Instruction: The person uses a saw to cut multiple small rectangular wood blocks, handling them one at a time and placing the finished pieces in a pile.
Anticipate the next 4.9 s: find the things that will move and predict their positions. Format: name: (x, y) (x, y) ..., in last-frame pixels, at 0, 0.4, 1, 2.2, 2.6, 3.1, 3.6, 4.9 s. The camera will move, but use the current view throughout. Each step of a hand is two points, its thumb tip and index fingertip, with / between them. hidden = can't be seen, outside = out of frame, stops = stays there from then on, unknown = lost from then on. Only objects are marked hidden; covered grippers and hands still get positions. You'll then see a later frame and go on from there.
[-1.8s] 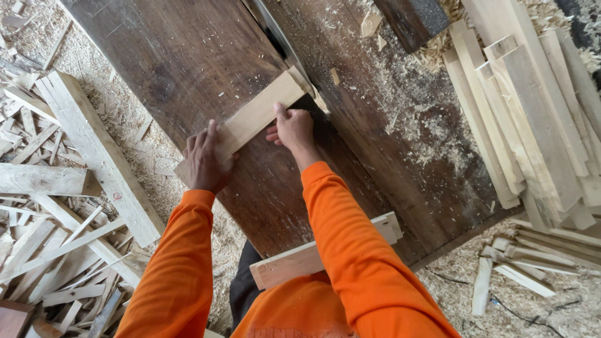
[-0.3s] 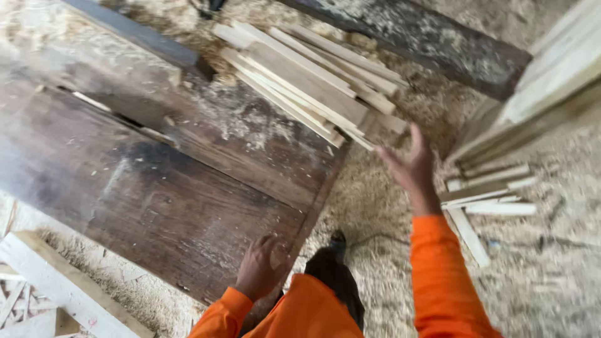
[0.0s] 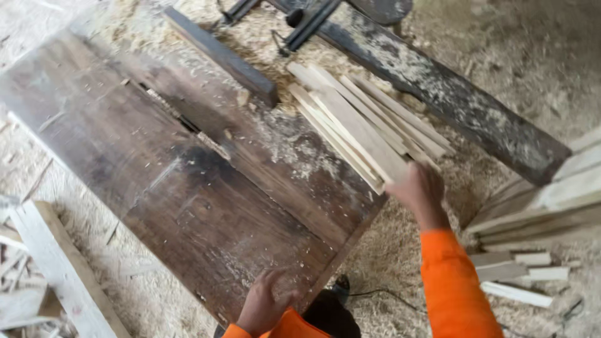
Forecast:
wide tan wood plank: (364, 136) (288, 206) (207, 195) (190, 174) (190, 171) (188, 171) (186, 167) (188, 193)
left hand: (295, 292)/(284, 266) (270, 254)/(261, 241) (185, 224)/(176, 198) (170, 203)/(167, 182) (170, 201)/(167, 181) (166, 200)/(164, 179) (168, 199)/(163, 178) (182, 210)/(171, 186)
right hand: (381, 187)/(405, 167) (273, 280)/(286, 281) (228, 180)/(229, 195) (204, 158)/(205, 173) (202, 155)/(204, 170) (201, 155)/(203, 170) (199, 152)/(201, 166) (186, 187)/(193, 190)

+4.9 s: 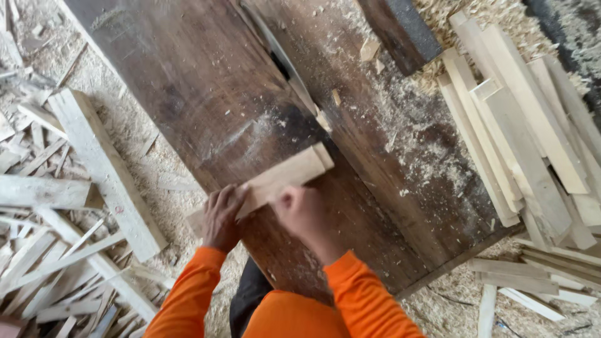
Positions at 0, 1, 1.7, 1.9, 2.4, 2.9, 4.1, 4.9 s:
wide tan wood plank: (263, 188) (260, 158) (256, 151) (256, 148) (255, 146) (335, 288) (546, 299) (546, 299)
wide pale plank with knot: (528, 161) (528, 161) (528, 161) (528, 161) (528, 161) (528, 161) (455, 247) (289, 183)
left hand: (255, 212)/(246, 181) (251, 185)/(247, 158) (248, 179)/(244, 152) (248, 177)/(243, 150) (243, 187)/(237, 162) (354, 313)/(375, 283) (400, 279)/(397, 276) (257, 215)/(252, 186)
right hand: (270, 197)/(277, 198) (292, 142)/(287, 161) (288, 134)/(284, 155) (287, 131)/(283, 152) (283, 142)/(285, 156) outside/(378, 310) (462, 310)/(451, 307) (312, 164)/(307, 181)

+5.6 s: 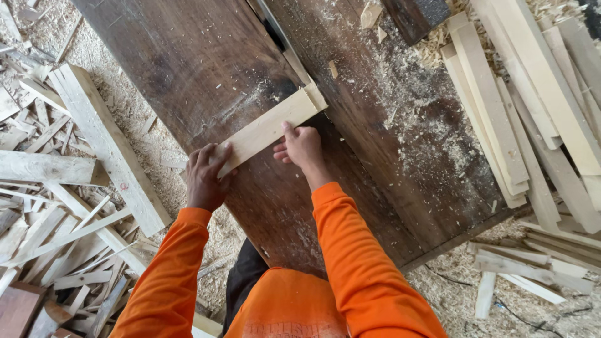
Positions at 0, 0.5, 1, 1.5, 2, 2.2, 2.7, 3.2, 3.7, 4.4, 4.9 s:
wide pale plank with knot: (258, 134) (257, 133) (254, 126) (249, 122) (260, 132) (258, 164) (264, 160) (258, 137) (257, 135) (254, 131) (253, 126)
left hand: (234, 171)/(231, 146) (233, 169)/(229, 142) (230, 164)/(226, 138) (226, 160)/(221, 133) (250, 186)/(239, 165) (245, 194)/(229, 169) (253, 188)/(244, 160) (247, 165)/(239, 139) (245, 162)/(237, 136) (245, 159)/(236, 130) (243, 156)/(234, 128)
right hand: (285, 122)/(281, 140) (284, 119)/(281, 138) (281, 113)/(278, 132) (276, 106)/(275, 127) (245, 128)/(272, 111) (243, 171)/(236, 148) (297, 145)/(293, 164) (291, 124)/(284, 138) (288, 119)/(282, 138) (286, 113)/(281, 131) (282, 109)/(278, 129)

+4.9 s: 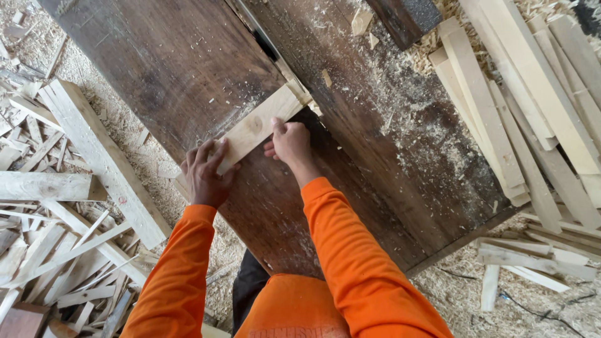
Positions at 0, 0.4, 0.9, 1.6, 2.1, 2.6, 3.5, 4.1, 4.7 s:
wide pale plank with knot: (246, 134) (244, 131) (292, 240) (498, 270) (501, 259) (503, 249) stops
bundle of narrow wood slats: (526, 113) (526, 113) (526, 113) (526, 113) (509, 147) (435, 186) (491, 168) stops
narrow wood slat: hidden hidden hidden hidden hidden (446, 152) (278, 209) (242, 142) (239, 137)
left hand: (238, 167)/(226, 141) (238, 164)/(226, 138) (300, 272)/(316, 241) (398, 262)/(400, 231) (459, 214)/(433, 198) (405, 199)/(386, 181) (253, 229)/(242, 211) (222, 166)/(212, 154) (220, 165)/(211, 149)
right hand: (273, 118)/(271, 138) (272, 113)/(270, 134) (326, 285)/(337, 238) (523, 327)/(569, 333) (572, 190)/outside (454, 236)/(489, 222) (306, 181)/(301, 200) (270, 116)/(265, 138) (268, 111)/(262, 135)

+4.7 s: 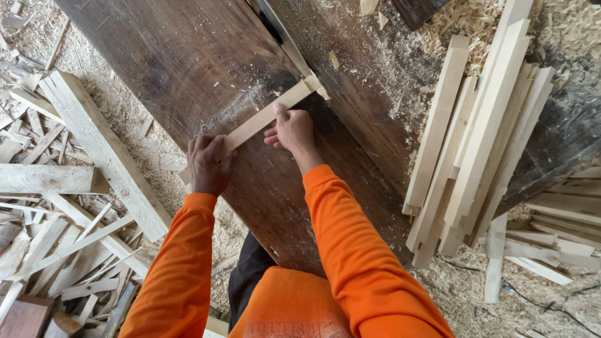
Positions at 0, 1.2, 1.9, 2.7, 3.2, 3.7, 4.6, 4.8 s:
narrow wood slat: (252, 127) (249, 122) (300, 166) (519, 192) (543, 157) stops
narrow wood slat: (436, 125) (436, 125) (436, 125) (405, 123) (354, 155) (270, 136) (258, 122) (257, 121)
left hand: (233, 153)/(225, 139) (232, 149)/(221, 136) (255, 185)/(254, 165) (404, 158)/(387, 151) (337, 191)/(326, 181) (246, 165)/(239, 152) (234, 151)/(226, 138) (233, 150)/(225, 137)
right hand: (277, 103)/(272, 126) (270, 95)/(269, 118) (270, 171)/(264, 167) (491, 194)/(505, 192) (438, 199)/(425, 197) (295, 118)/(288, 135) (280, 100)/(276, 120) (279, 97)/(276, 119)

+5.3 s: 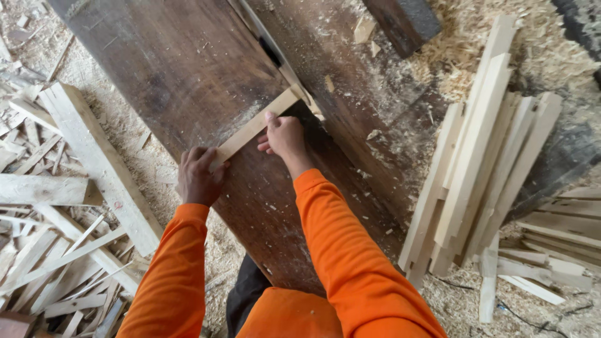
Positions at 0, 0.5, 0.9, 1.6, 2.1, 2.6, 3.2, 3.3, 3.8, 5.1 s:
narrow wood slat: (244, 137) (326, 240) (339, 250) stops
narrow wood slat: (472, 157) (470, 174) (352, 192) (260, 146) (258, 138) (255, 136) (263, 134) (275, 159) (341, 237) (333, 242)
narrow wood slat: hidden hidden (473, 185) (473, 185) (473, 185) (473, 185) (473, 185) (473, 185) (462, 194) (265, 150)
left hand: (225, 163)/(217, 151) (306, 274)/(295, 254) (323, 257)/(314, 219) (231, 175)/(225, 163) (227, 168)/(220, 154) (224, 166)/(218, 153) (239, 167)/(231, 156) (251, 187)/(245, 175) (324, 283)/(314, 249) (252, 171)/(245, 155)
right hand: (265, 112)/(262, 131) (455, 185)/(482, 185) (356, 204)/(348, 201) (292, 121)/(286, 139) (288, 115)/(281, 133) (286, 110)/(280, 131) (294, 122)/(291, 132) (352, 142)/(350, 147) (446, 231)/(472, 230) (294, 130)/(289, 143)

